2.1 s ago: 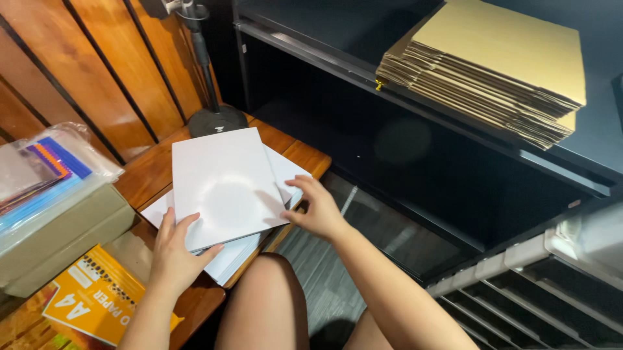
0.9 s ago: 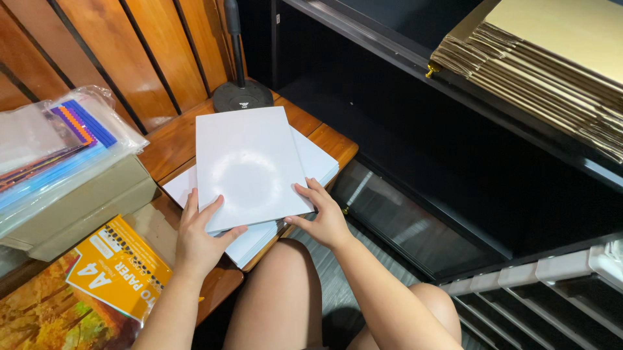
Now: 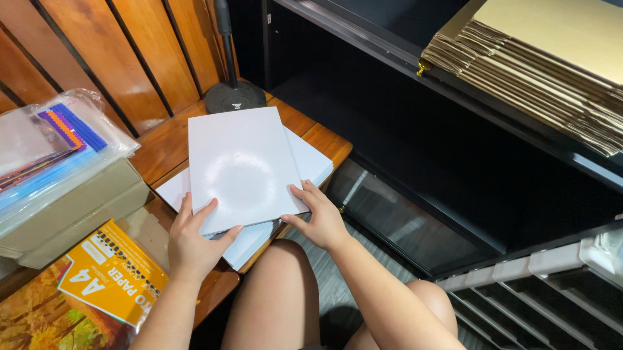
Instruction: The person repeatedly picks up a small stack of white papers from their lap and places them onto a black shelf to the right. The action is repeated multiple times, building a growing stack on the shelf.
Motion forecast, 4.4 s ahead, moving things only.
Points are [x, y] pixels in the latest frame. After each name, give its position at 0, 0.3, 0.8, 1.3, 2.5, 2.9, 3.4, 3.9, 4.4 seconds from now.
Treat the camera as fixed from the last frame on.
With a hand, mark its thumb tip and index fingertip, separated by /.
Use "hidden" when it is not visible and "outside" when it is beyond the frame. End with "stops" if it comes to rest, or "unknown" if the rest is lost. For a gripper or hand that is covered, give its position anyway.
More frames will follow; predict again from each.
left hand: [240, 230]/[214, 202] [240, 229]/[215, 202] [240, 228]/[214, 202] [238, 229]/[213, 204] [215, 239]/[190, 220] [213, 239]/[189, 219] [221, 238]/[190, 221] [189, 201]/[188, 199] [206, 205]/[190, 193]
right hand: [284, 218]/[292, 188] [283, 218]/[292, 188] [283, 221]/[292, 189] [281, 221]/[292, 189] [296, 218]/[306, 193] [310, 205]/[306, 188] [304, 191]/[305, 180] [300, 176]/[300, 170] [302, 183]/[301, 181]

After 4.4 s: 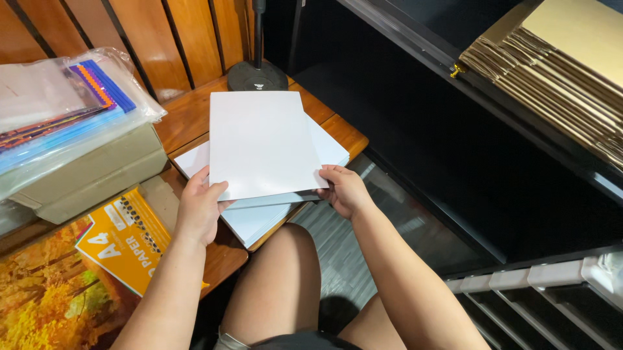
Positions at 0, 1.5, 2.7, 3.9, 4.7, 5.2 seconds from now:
thin stack of white photo paper: [263, 143] [458, 57] outside outside outside [621, 57]
left hand: [226, 181]/[210, 167] [406, 153]/[363, 54] [622, 48]/outside [597, 62]/[572, 9] [595, 62]/[565, 16] [591, 57]/outside
right hand: [320, 171]/[318, 169] [559, 155]/[552, 118] outside outside outside outside

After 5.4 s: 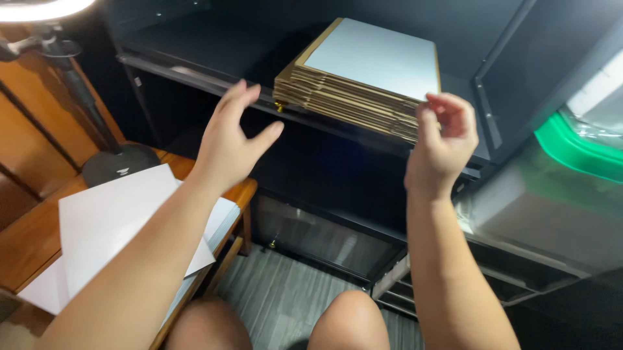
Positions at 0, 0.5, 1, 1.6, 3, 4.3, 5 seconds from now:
thin stack of white photo paper: [115, 216] [115, 216] [115, 216] [91, 246] stops
left hand: [279, 128]/[257, 91] [131, 281]/[105, 267] [137, 303]/[85, 278] [138, 303]/[86, 278] [141, 304]/[92, 277] [134, 299]/[74, 283] [138, 303]/[94, 285]
right hand: [423, 106]/[433, 93] [259, 195]/[255, 189] [187, 278]/[185, 246] [181, 282]/[189, 251] [178, 276]/[190, 252] [196, 245]/[199, 226] [195, 251]/[199, 230]

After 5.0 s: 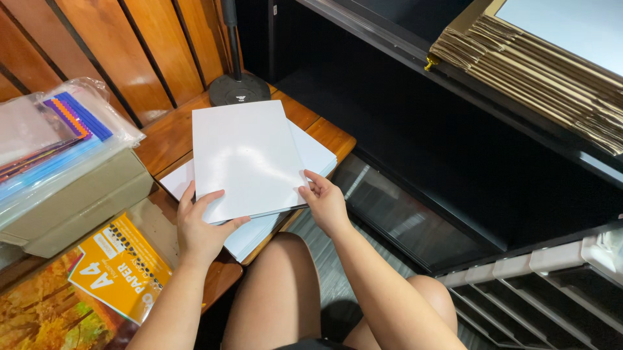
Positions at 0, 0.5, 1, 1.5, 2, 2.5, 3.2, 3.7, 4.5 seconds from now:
left hand: [248, 220]/[218, 194] [249, 220]/[220, 194] [249, 220]/[221, 195] [250, 220]/[221, 194] [250, 220]/[221, 196] [252, 220]/[222, 194] [238, 223]/[202, 197] [238, 217]/[207, 195] [233, 215]/[204, 190]
right hand: [301, 190]/[305, 171] [300, 189]/[301, 174] [301, 188]/[302, 176] [301, 189]/[303, 179] [301, 189]/[303, 178] [301, 189]/[303, 178] [299, 189]/[307, 182] [303, 184]/[306, 187] [304, 185]/[305, 170]

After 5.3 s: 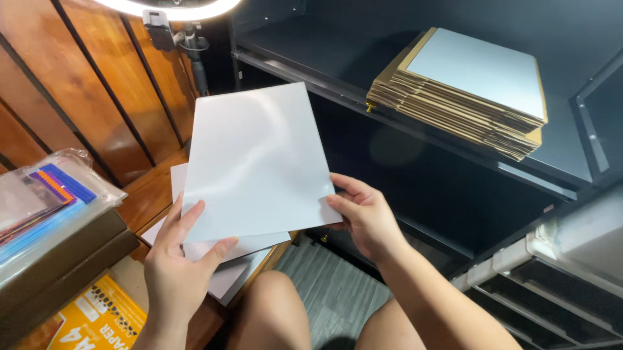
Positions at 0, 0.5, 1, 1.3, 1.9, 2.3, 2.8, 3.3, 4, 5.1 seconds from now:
thin stack of white photo paper: [258, 160] [371, 74] [478, 42] [497, 35] [490, 55] [487, 59] [483, 62] [479, 62] stops
left hand: [230, 241]/[200, 204] [328, 140]/[306, 95] [427, 73]/[412, 35] [448, 58]/[437, 23] [444, 68]/[435, 42] [440, 75]/[431, 48] [434, 74]/[428, 56] [431, 76]/[428, 58] [430, 74]/[428, 60] [428, 76]/[425, 66]
right hand: [328, 198]/[324, 176] [452, 133]/[458, 111] [543, 95]/[556, 75] [559, 81]/[574, 65] [547, 86]/[555, 72] [541, 94]/[548, 78] [539, 95]/[548, 85] [541, 95]/[549, 88] [536, 95]/[544, 90] [527, 113]/[534, 114]

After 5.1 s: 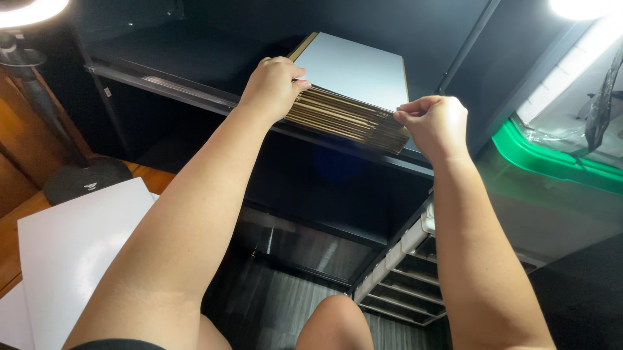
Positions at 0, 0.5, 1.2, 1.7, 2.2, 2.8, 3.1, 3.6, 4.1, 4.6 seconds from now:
left hand: [307, 83]/[303, 73] [308, 87]/[305, 75] [257, 150]/[246, 124] [79, 298]/[55, 285] [93, 323]/[14, 314] [113, 328]/[36, 308] [113, 328]/[60, 303] stops
right hand: [395, 113]/[400, 113] [399, 115]/[399, 111] [395, 121]/[404, 112] [229, 218]/[226, 211] [160, 304]/[159, 263] [156, 300]/[157, 266] [156, 300]/[158, 267] [155, 304]/[161, 268] stops

